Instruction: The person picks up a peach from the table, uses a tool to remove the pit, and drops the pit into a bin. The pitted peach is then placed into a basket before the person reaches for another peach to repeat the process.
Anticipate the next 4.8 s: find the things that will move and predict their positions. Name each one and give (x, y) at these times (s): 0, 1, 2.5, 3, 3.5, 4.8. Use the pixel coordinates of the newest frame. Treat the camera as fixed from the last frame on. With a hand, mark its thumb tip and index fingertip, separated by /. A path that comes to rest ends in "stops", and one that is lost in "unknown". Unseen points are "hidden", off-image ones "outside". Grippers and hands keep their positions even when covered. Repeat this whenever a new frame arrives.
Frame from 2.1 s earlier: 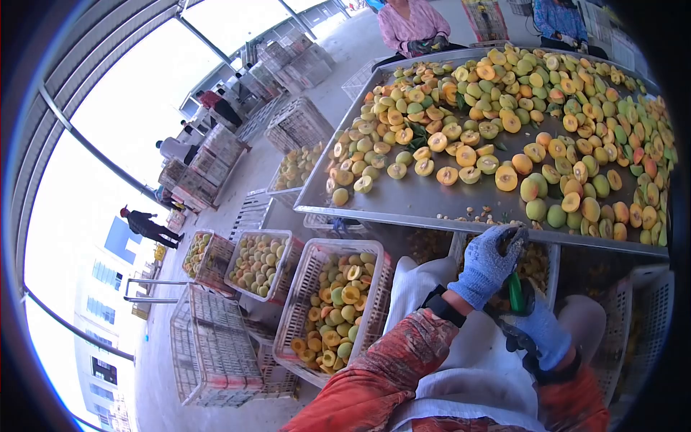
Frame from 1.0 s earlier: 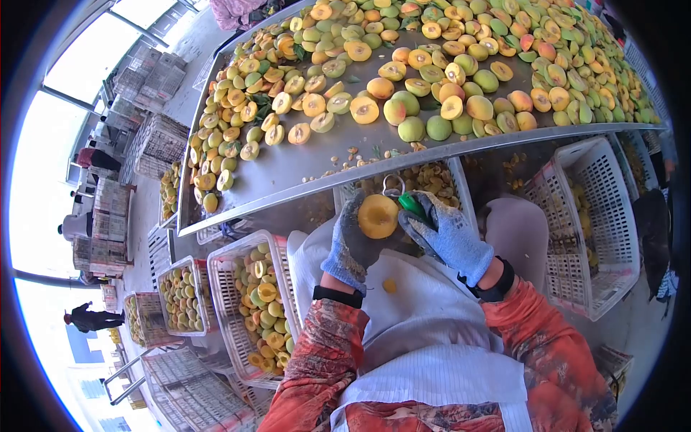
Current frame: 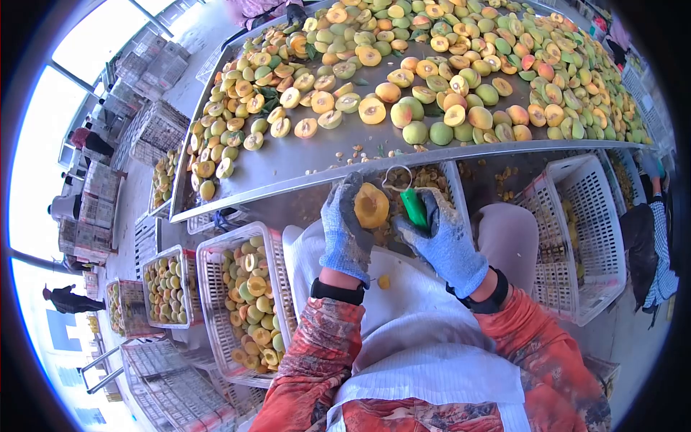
green-handled pitting tool: (411, 202) (426, 186) (393, 230) (406, 226) (423, 208) (394, 222)
yellow peach half: (371, 111) (371, 111) (381, 208) (378, 196) (376, 185) (375, 193)
left hand: (361, 188)/(366, 178) (307, 134)/(291, 124) (369, 184)/(374, 175) (389, 176)/(380, 171) (360, 158)/(375, 156) (351, 163)/(369, 158)
right hand: (393, 233)/(404, 201) (426, 201)/(433, 179) (395, 254)/(394, 239) (406, 257)/(404, 230) (429, 232)/(410, 220) (402, 240)/(403, 212)

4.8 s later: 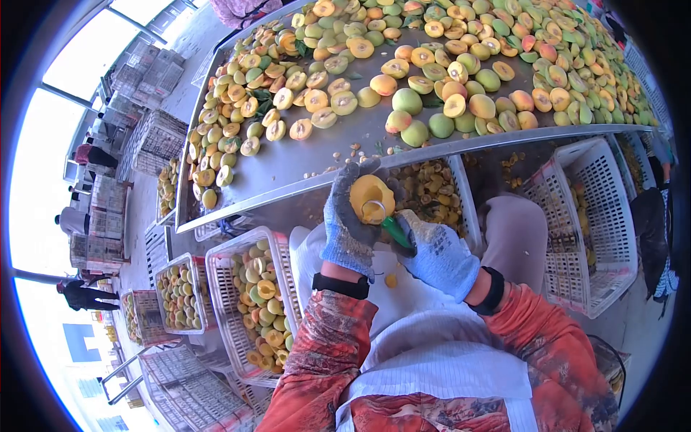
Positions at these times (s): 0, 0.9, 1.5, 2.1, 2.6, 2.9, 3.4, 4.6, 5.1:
green-handled pitting tool: (393, 229) (430, 195) (413, 215) (419, 249) (422, 231) (423, 243) (426, 249) (431, 189) (411, 176)
yellow-green peach half: (324, 119) (345, 126) (384, 200) (406, 235) (405, 210) (415, 215) (413, 218) (389, 176) (387, 174)
left hand: (343, 170)/(362, 163) (344, 134)/(332, 120) (361, 171)/(388, 169) (397, 205)/(408, 192) (381, 177)/(388, 169) (403, 188)/(406, 178) (398, 185)/(404, 183) (379, 145)/(396, 151) (364, 146)/(387, 143)
right hand: (402, 247)/(402, 218) (434, 213)/(436, 186) (413, 237)/(430, 215) (421, 271)/(421, 263) (432, 253)/(434, 213) (437, 269)/(437, 242) (430, 285)/(422, 266) (433, 187)/(418, 208) (429, 196)/(425, 172)

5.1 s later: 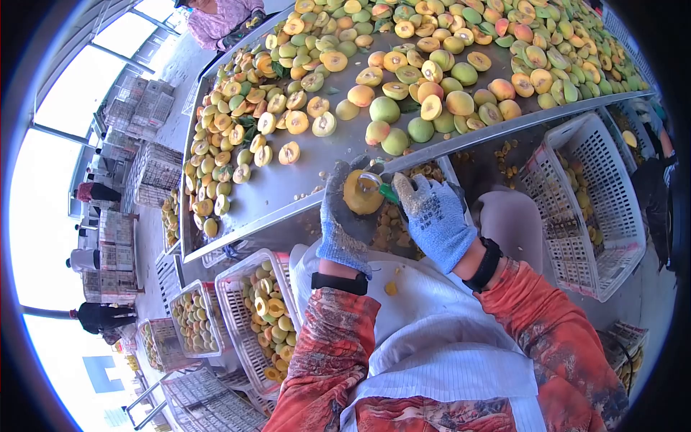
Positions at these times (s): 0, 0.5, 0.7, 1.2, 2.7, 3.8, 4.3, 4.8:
green-handled pitting tool: (387, 191) (382, 238) (405, 221) (401, 208) (402, 252) (400, 215) (391, 202) (368, 241)
yellow-green peach half: (363, 192) (358, 207) (280, 254) hidden hidden hidden hidden hidden
orange peach half: (289, 153) (289, 153) (289, 153) (291, 150) (384, 234) (380, 196) (359, 199) (350, 215)
left hand: (338, 168)/(361, 160) (325, 184)/(352, 174) (269, 236)/(274, 227) (291, 148)/(278, 150) (360, 210)/(372, 205) (358, 169)/(370, 175) (336, 179)/(353, 171) (327, 198)/(335, 185)
right hand: (407, 208)/(400, 185) (389, 256)/(384, 229) (409, 238)/(408, 209) (405, 224)/(405, 200) (405, 280)/(415, 248) (405, 242)/(396, 235) (408, 215)/(405, 188) (380, 255)/(376, 227)

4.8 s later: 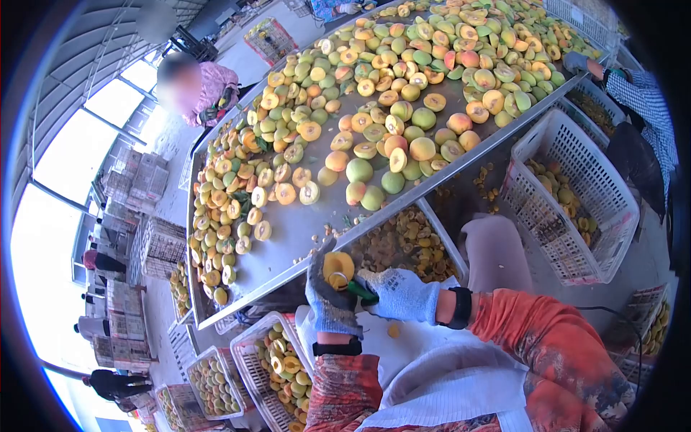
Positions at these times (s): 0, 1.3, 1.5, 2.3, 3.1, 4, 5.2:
green-handled pitting tool: (357, 288) (376, 272) (376, 281) (400, 288) (379, 281) (394, 260) (368, 268)
red-green peach half: (355, 193) (356, 265) (358, 276) (377, 283) (361, 273) (293, 305) hidden
green peach half: (373, 198) (373, 198) (373, 198) (373, 198) (373, 198) (373, 198) (352, 261)
left hand: (317, 258)/(323, 246) (327, 242)/(353, 237) (332, 251)/(360, 248) (365, 255)/(380, 256) (341, 255)/(350, 247) (277, 290)/(290, 285) (329, 240)/(349, 231)
right hand: (369, 298)/(362, 276) (379, 289)/(389, 270) (382, 300)/(391, 277) (411, 306)/(406, 275) (388, 293)/(388, 298) (392, 281)/(399, 263) (377, 288)/(386, 265)

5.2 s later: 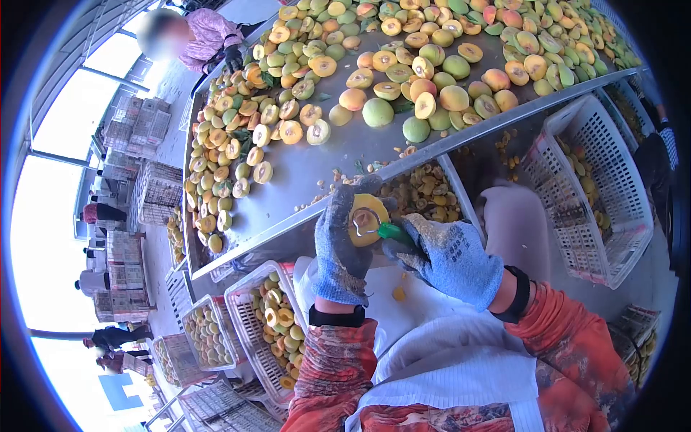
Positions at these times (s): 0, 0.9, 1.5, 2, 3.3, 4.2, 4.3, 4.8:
green-handled pitting tool: (387, 230) (403, 253) (404, 263) (393, 279) (434, 88) (352, 99) (353, 96) (464, 143)
green peach half: (367, 219) (382, 233) (388, 224) (378, 239) hidden hidden hidden hidden
orange peach half: (290, 132) (290, 132) (290, 132) (290, 132) (290, 132) (323, 164) (322, 177) (319, 178)
pale green peach half: (317, 132) (317, 132) (317, 132) (317, 132) (317, 132) (331, 167) (333, 176) (335, 175)
left hand: (341, 191)/(366, 181) (348, 217)/(363, 196) (360, 205)/(367, 192) (359, 211)/(368, 204) (247, 125)/(235, 120) (317, 138)/(309, 115) (317, 152)/(309, 128) (323, 179)/(310, 167)
right hand: (396, 256)/(408, 229) (407, 280)/(405, 275) (404, 291)/(408, 254) (393, 316)/(381, 298) (430, 104)/(428, 87) (356, 107)/(359, 97) (356, 104)/(362, 94) (455, 165)/(457, 148)

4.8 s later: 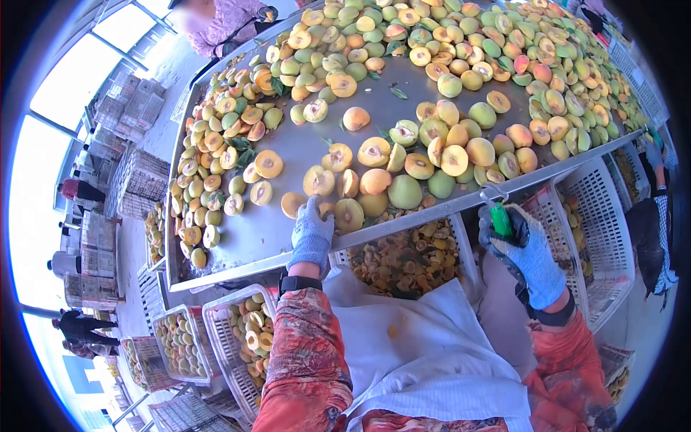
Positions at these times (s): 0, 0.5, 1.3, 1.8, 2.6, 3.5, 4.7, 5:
green-handled pitting tool: (500, 217) (425, 299) (418, 320) (413, 306) (415, 316) (417, 302) (434, 268) (446, 284)
orange peach half: (325, 211) (359, 264) (401, 318) (385, 293) (399, 275) (403, 272) (315, 283) (237, 363)
left hand: (332, 215)/(318, 199) (338, 256)/(362, 248) (398, 307)/(402, 289) (376, 283)/(371, 269) (384, 265)/(377, 254) (403, 252)/(404, 252) (304, 284)/(310, 267) (232, 363)/(217, 357)
right hand: (488, 239)/(490, 220) (425, 315)/(432, 288) (434, 336)/(431, 308) (425, 325)/(431, 303) (411, 335)/(417, 317) (426, 323)/(429, 302) (439, 284)/(447, 264) (440, 297)/(448, 273)

